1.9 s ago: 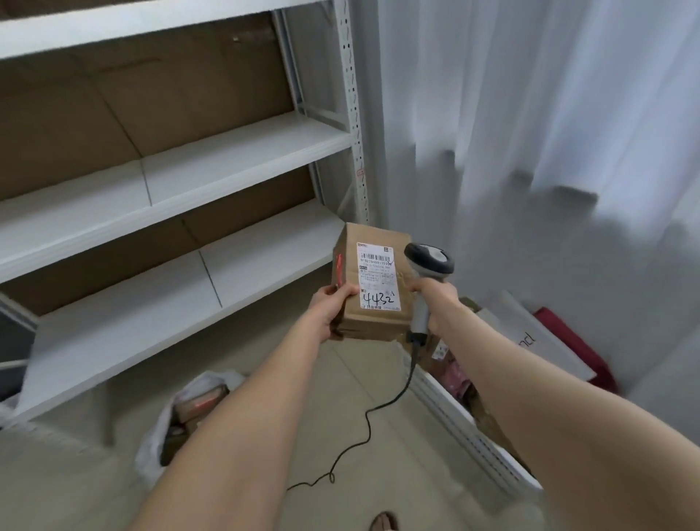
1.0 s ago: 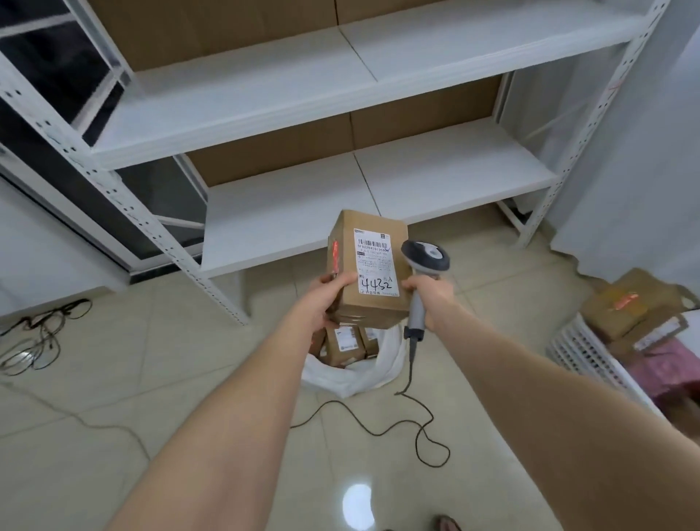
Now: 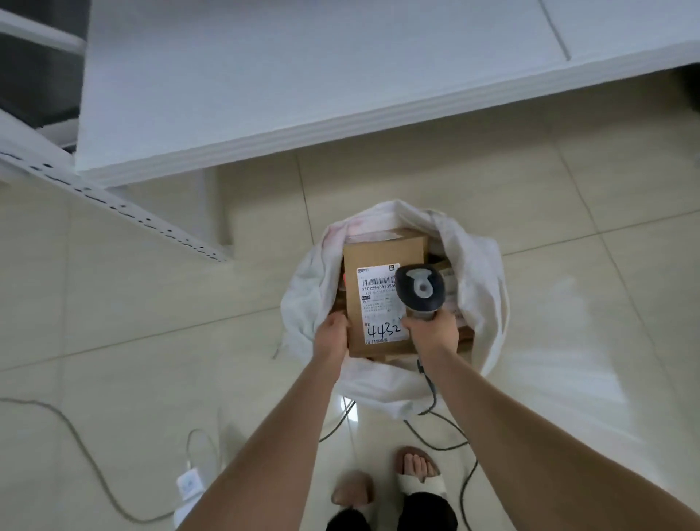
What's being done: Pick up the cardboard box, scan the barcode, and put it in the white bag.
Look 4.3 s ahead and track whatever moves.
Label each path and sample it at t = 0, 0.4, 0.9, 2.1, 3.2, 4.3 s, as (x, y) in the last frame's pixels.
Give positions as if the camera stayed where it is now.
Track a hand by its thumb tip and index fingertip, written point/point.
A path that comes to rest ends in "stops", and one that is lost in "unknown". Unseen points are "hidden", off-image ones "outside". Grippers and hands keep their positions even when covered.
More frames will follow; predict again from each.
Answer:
corded barcode scanner: (421, 300) (417, 302) (378, 331) (343, 296) (364, 288) (503, 327)
cardboard box marked 4432: (383, 298) (370, 295) (349, 311) (325, 364) (350, 326) (368, 381)
white woven bag: (394, 309) (390, 307) (371, 323) (364, 330) (389, 299) (438, 330)
left hand: (347, 322)/(350, 316) (320, 344)/(317, 348) (285, 336)/(285, 345) (275, 357)/(276, 368) (313, 323)/(316, 329) (379, 274)/(396, 285)
right hand: (404, 319)/(413, 312) (397, 317)/(411, 313) (372, 359)/(376, 349) (335, 312)/(346, 318) (353, 312)/(364, 298) (460, 347)/(469, 336)

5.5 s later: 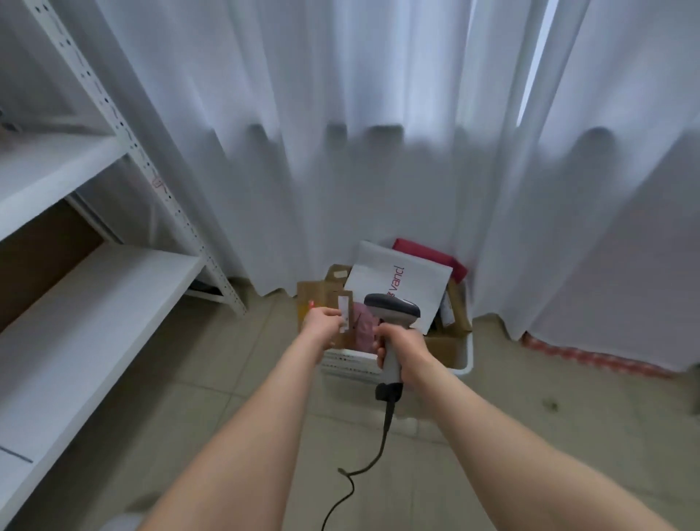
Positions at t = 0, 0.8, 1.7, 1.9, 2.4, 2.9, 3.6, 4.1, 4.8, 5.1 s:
corded barcode scanner: (393, 330) (473, 281) (456, 298) (472, 289) (477, 254) (464, 230) (444, 164) (419, 157) (398, 160) (395, 169)
wide flat cardboard box with blue-marked label: (454, 310) (454, 310) (452, 306) (464, 295) (448, 262) (423, 232) (382, 193) (358, 200) (343, 204) (334, 208)
left hand: (340, 319)/(342, 313) (433, 285)/(431, 285) (436, 317)/(434, 319) (440, 308)/(435, 310) (433, 268)/(420, 282) (404, 247)/(396, 246) (372, 206)/(361, 214) (345, 215)/(332, 225) (327, 222)/(314, 232) (319, 226)/(306, 234)
right hand: (373, 337)/(374, 339) (458, 289)/(462, 287) (449, 300)/(458, 305) (465, 295)/(468, 294) (465, 258)/(459, 252) (450, 231)/(448, 230) (431, 171)/(429, 170) (406, 166)/(404, 166) (385, 169)/(381, 170) (378, 176)/(380, 178)

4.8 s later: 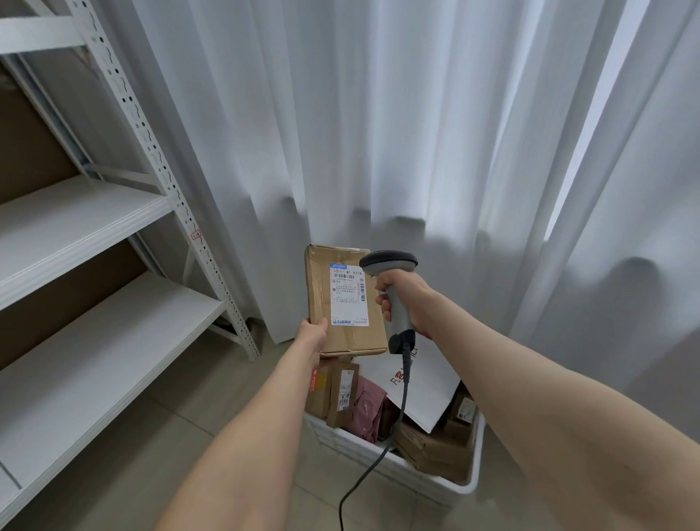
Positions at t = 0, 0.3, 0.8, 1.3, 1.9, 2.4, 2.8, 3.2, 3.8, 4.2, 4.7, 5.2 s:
corded barcode scanner: (394, 285) (390, 291) (334, 344) (196, 508) outside outside outside outside outside outside outside outside
wide flat cardboard box with blue-marked label: (346, 300) (336, 301) (268, 350) outside outside outside outside outside outside outside outside outside
left hand: (323, 320)/(312, 323) (315, 322)/(304, 324) (248, 381)/(248, 386) outside outside outside outside outside outside outside outside outside
right hand: (378, 293)/(375, 291) (372, 296)/(375, 296) (315, 354)/(322, 352) outside/(179, 518) outside outside outside outside outside outside outside outside

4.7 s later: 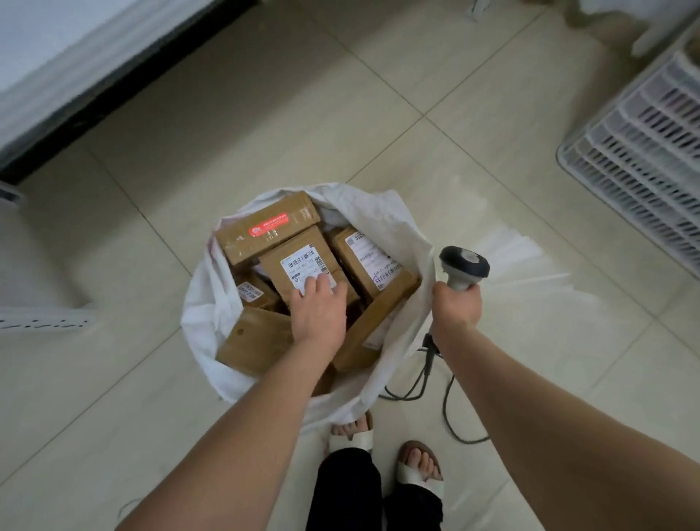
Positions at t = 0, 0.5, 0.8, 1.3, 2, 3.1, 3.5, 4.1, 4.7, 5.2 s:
corded barcode scanner: (459, 279) (397, 307) (376, 287) (348, 198) (370, 143) (391, 274) (429, 223) (371, 254) (254, 299) (289, 274)
cardboard box marked 4432: (266, 346) (270, 337) (273, 340) (257, 285) (257, 285) (257, 285) (257, 285) (307, 297) (255, 348) (262, 335)
wide flat cardboard box with blue-marked label: (375, 321) (374, 348) (366, 343) (344, 281) stops
white woven bag: (308, 301) (319, 303) (319, 303) (318, 308) (285, 255) (298, 251) (277, 239) (305, 263) (283, 273) (267, 280)
left hand: (350, 312)/(343, 280) (314, 348)/(309, 297) (328, 335)/(308, 300) (234, 248)/(203, 246) (147, 222)/(144, 223) (237, 326)/(226, 323) (117, 348)/(94, 333) (196, 337)/(176, 352) (189, 353)/(165, 346) (192, 315)/(171, 304)
right hand: (439, 287)/(448, 283) (383, 317)/(391, 313) (361, 303)/(367, 292) (334, 212)/(340, 212) (359, 159)/(365, 150) (377, 290)/(383, 287) (418, 248)/(423, 242) (361, 272)/(362, 265) (254, 319)/(259, 305) (281, 292)/(284, 285)

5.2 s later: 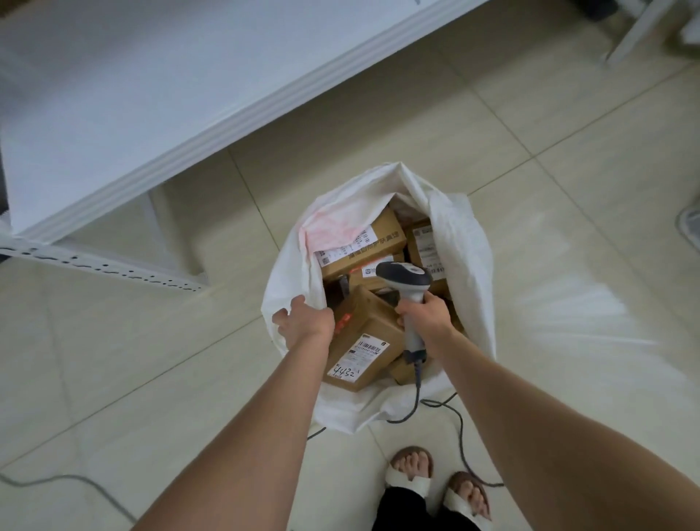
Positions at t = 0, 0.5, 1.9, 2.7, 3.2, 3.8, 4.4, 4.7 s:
corded barcode scanner: (407, 294) (443, 369) (530, 279) (507, 245) (492, 273) (491, 270) (544, 297) outside
cardboard box marked 4432: (361, 339) (361, 339) (361, 339) (453, 281) (439, 319) (420, 336) stops
white woven bag: (380, 293) (371, 287) (419, 272) (401, 308) stops
left hand: (319, 311)/(299, 297) (343, 388)/(332, 386) (332, 329)/(309, 329) (445, 258)/(429, 268) (428, 310)/(422, 326) (358, 253)/(349, 246) (414, 268)/(420, 266) (534, 177)/(511, 182)
right hand: (396, 309)/(400, 303) (430, 375)/(447, 378) (525, 289)/(520, 294) (494, 242)/(502, 252) (483, 266)/(489, 282) (481, 261)/(504, 277) (521, 305)/(520, 323) outside

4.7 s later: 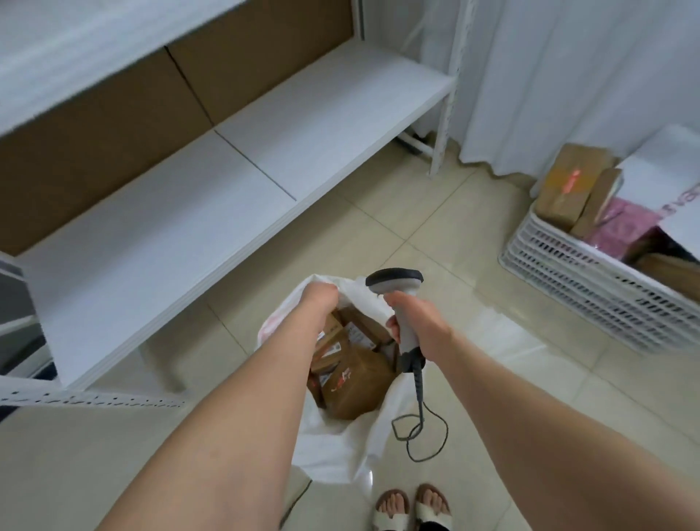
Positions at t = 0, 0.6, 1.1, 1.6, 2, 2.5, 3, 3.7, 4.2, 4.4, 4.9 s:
corded barcode scanner: (400, 302) outside outside outside outside outside outside outside outside outside outside
small narrow cardboard box with label: (597, 203) (597, 203) (597, 203) (597, 203) (605, 206) (663, 163) outside outside outside outside outside
left hand: (334, 292)/(335, 292) (590, 182)/(596, 176) outside (684, 149)/(663, 143) (639, 174)/(620, 169) (692, 131)/(663, 140) outside outside outside outside outside
right hand: (384, 301)/(388, 311) outside/(698, 226) outside outside (686, 168)/(685, 170) outside outside outside outside outside outside

